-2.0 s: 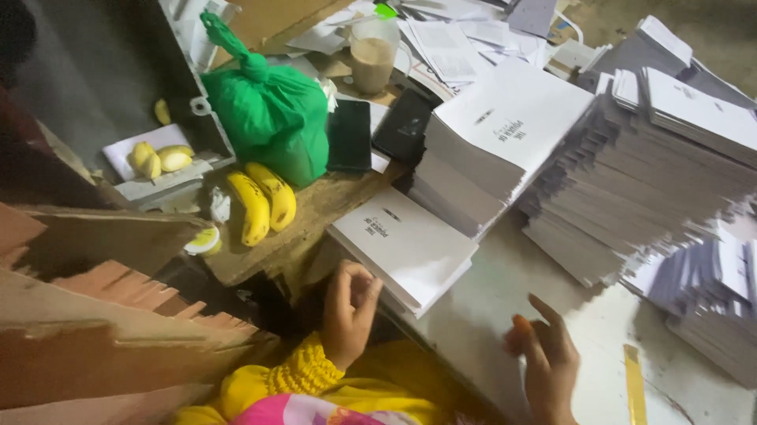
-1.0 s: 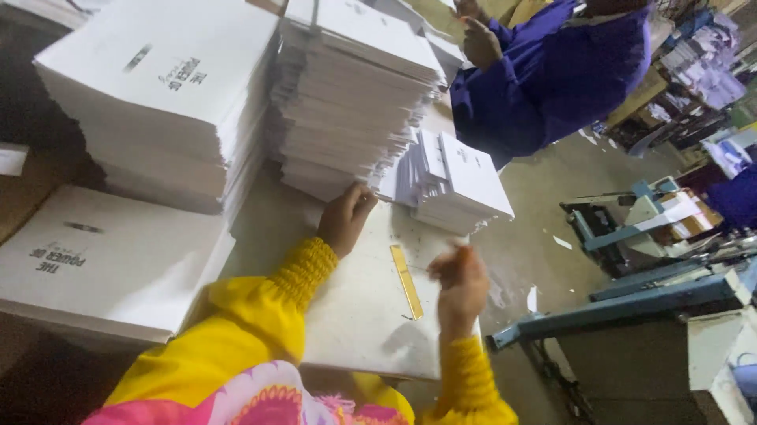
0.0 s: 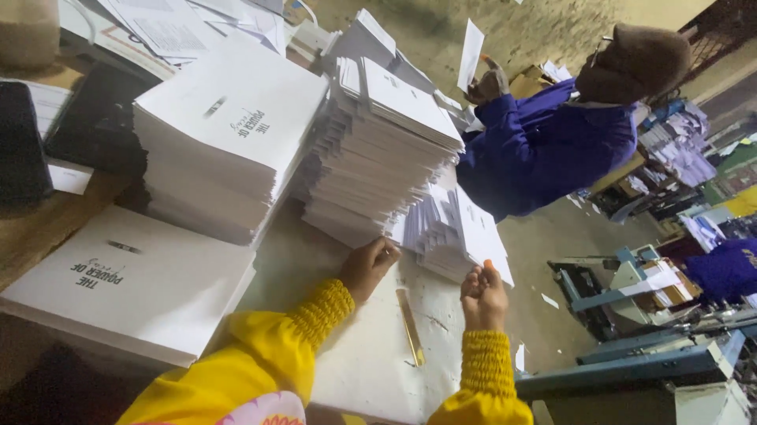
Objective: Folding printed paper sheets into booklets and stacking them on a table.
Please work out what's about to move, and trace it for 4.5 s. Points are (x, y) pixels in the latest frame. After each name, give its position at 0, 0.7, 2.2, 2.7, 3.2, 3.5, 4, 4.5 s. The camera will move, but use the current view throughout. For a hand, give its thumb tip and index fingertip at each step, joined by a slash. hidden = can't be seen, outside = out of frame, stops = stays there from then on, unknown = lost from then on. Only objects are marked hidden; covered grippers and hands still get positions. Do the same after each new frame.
bundle of folded white booklets: (483, 236) (422, 269) (362, 322) (363, 320) (372, 328) (380, 333) stops
left hand: (399, 252)/(395, 254) (403, 261)/(402, 253) (371, 345)/(356, 335) (344, 348)/(348, 328) (358, 362)/(365, 333) (369, 361)/(374, 339) (371, 363)/(368, 337) (371, 354)/(370, 324)
right hand: (489, 264)/(483, 262) (416, 320)/(417, 332) (382, 385)/(393, 365) (371, 383)/(384, 361) (389, 385)/(391, 368) (389, 386)/(396, 370) (392, 382)/(393, 370) (375, 374)/(383, 365)

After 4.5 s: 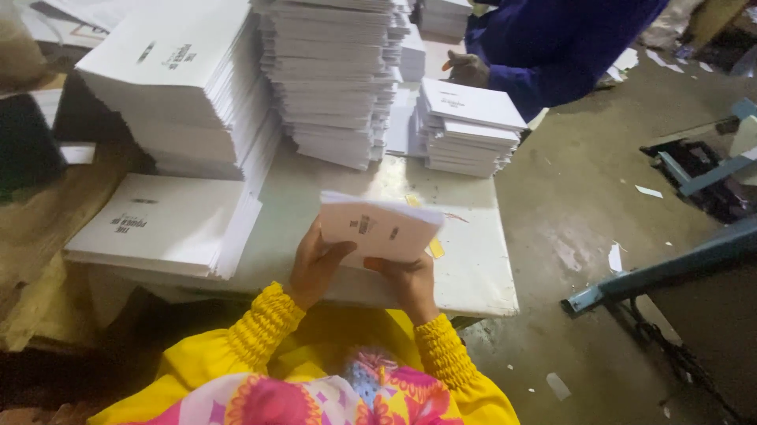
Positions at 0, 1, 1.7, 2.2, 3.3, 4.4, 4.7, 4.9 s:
bundle of folded white booklets: (378, 230) (365, 212) (389, 213) (393, 212) (364, 218) (329, 230) (323, 229) (323, 229)
flat ruler-like folding strip: (431, 238) (431, 238) (431, 238) (431, 238) (431, 238) (431, 238) (421, 213) (418, 221)
left hand: (355, 237)/(353, 214) (364, 274)/(360, 224) (389, 284)/(382, 233) (385, 275)/(382, 229) (353, 258)/(362, 227) (302, 240)/(292, 198) (333, 298)/(335, 260) (325, 287)/(326, 273)
right hand: (366, 256)/(376, 248) (367, 241)/(375, 220) (393, 261)/(394, 231) (396, 254)/(395, 227) (349, 280)/(371, 226) (380, 251)/(392, 233) (422, 235)/(429, 228) (421, 244)/(436, 226)

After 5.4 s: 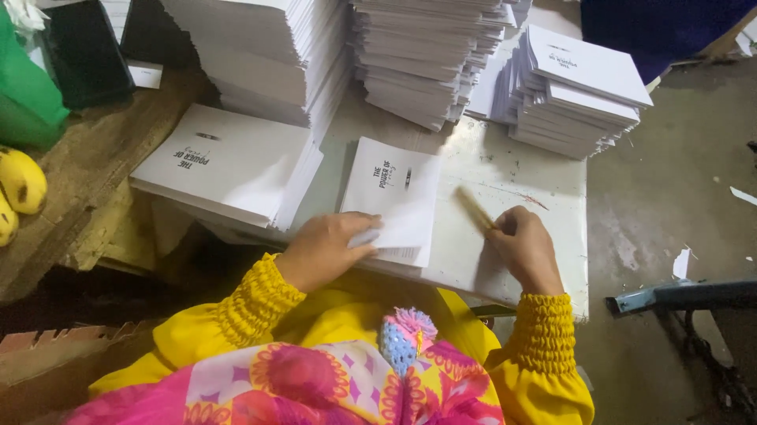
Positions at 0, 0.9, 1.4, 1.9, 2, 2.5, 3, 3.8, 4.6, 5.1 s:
folded printed sheet with title page: (394, 198) (481, 219) (512, 215) (498, 212) (495, 214) (486, 216) (501, 214) (548, 239) (534, 222) (535, 220)
flat ruler-like folding strip: (477, 213) (604, 237) (512, 222) (493, 248) (491, 245) (530, 175) (518, 215) (606, 236) (570, 217) (571, 220)
left hand: (373, 250)/(379, 231) (450, 210)/(444, 228) (482, 232)/(473, 246) (483, 286)/(492, 272) (479, 287)/(489, 272) (473, 300)/(486, 281) (432, 219)/(414, 171) (504, 275)/(510, 261) (490, 261)/(500, 250) (491, 253)/(503, 240)
right hand: (488, 236)/(496, 227) (551, 235)/(568, 244) (518, 232)/(519, 224) (504, 253)/(499, 244) (499, 254)/(497, 246) (540, 190)/(538, 187) (516, 228)/(517, 228) (543, 239)/(578, 237) (524, 249)/(557, 221) (530, 248)/(558, 224)

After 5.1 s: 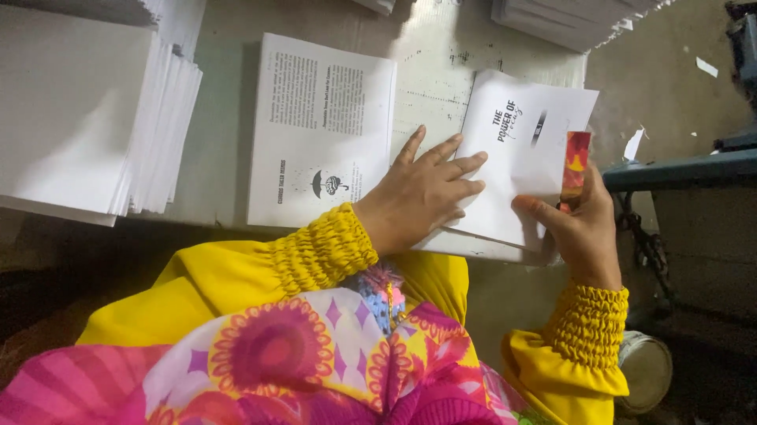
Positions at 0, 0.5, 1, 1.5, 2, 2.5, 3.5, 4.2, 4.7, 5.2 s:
folded printed sheet with title page: (520, 156) (523, 156) (524, 158) (523, 155) (518, 158) (519, 158) (502, 161) (504, 159) (504, 158) (496, 157)
flat ruler-like folding strip: (575, 168) (575, 165) (579, 163) (580, 165) (575, 166) (572, 169) (569, 174) (450, 213) (454, 131) (456, 210)
left hand: (463, 207)/(479, 189) (470, 214)/(477, 195) (465, 215)/(471, 197) (475, 233)/(494, 222) (458, 234)/(484, 223) (456, 239)/(483, 227) (483, 263)/(492, 248) (489, 265)/(489, 256) (483, 259)/(490, 239) (477, 260)/(484, 249)
right hand: (513, 198)/(550, 161) (512, 197)/(547, 160) (514, 200)/(551, 164) (511, 202)/(550, 165) (509, 207)/(545, 165) (504, 207)/(530, 172) (502, 211)/(594, 137) (468, 222)/(436, 175) (477, 145)/(449, 106) (469, 225)/(434, 184)

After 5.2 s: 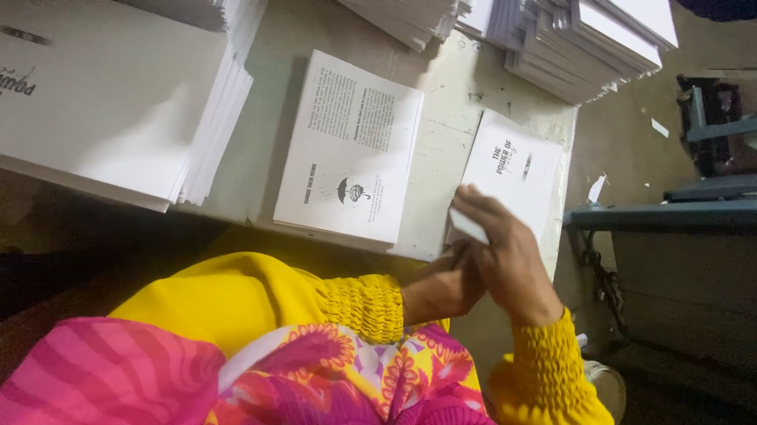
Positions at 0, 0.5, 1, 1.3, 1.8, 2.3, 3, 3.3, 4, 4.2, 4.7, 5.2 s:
folded printed sheet with title page: (509, 183) (510, 191) (510, 192) (514, 186) (502, 190) (507, 192) (530, 207) (530, 207) (533, 196) (528, 201) (538, 214) (542, 210)
flat ruler-like folding strip: (468, 227) (478, 268) (512, 213) (466, 218) (496, 100) (479, 213) (511, 245) (472, 163) (439, 121) stops
left hand: (483, 273)/(488, 264) (470, 283)/(465, 277) (446, 284)/(464, 266) (446, 269)/(466, 253) (455, 268)/(464, 254) (467, 169)/(462, 171) (445, 219)/(469, 156) (349, 198)/(354, 141) (362, 220)/(376, 176) (351, 216)/(365, 174) (348, 212)/(357, 163) (327, 197)/(333, 149)
right hand: (479, 240)/(450, 201) (466, 266)/(442, 233) (527, 232)/(506, 205) (470, 219)/(472, 214) (506, 103)/(517, 104) (479, 214)/(468, 208) (491, 245)/(509, 235) (467, 134)/(475, 134) (490, 228)/(502, 204) (537, 243)/(546, 220) (549, 256)/(552, 238) (551, 257)/(554, 235)

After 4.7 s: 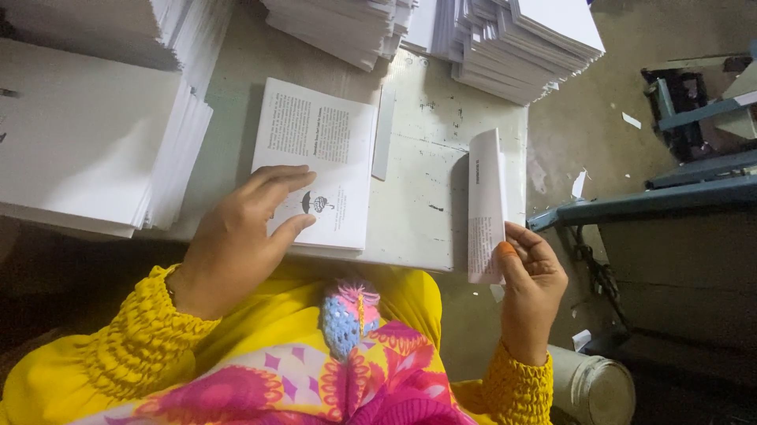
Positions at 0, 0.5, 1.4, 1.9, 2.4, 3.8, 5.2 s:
bundle of folded white booklets: (316, 164) (316, 164) (291, 168) (287, 171) (307, 173) (329, 185) (341, 183)
folded printed sheet with title page: (486, 207) (487, 203) (316, 156) (333, 163) (335, 172) hidden hidden
left hand: (306, 222)/(310, 176) (286, 210)/(286, 165) (293, 188)/(273, 160) (288, 207)/(297, 181) (296, 219)/(302, 184) (296, 224)/(307, 192) (308, 233)/(315, 192)
right hand: (506, 246)/(508, 229) (507, 247)/(506, 226) (295, 207)/(281, 182) (296, 240)/(299, 211) (296, 250)/(308, 222) (370, 247)/(349, 217) (357, 246)/(362, 227)

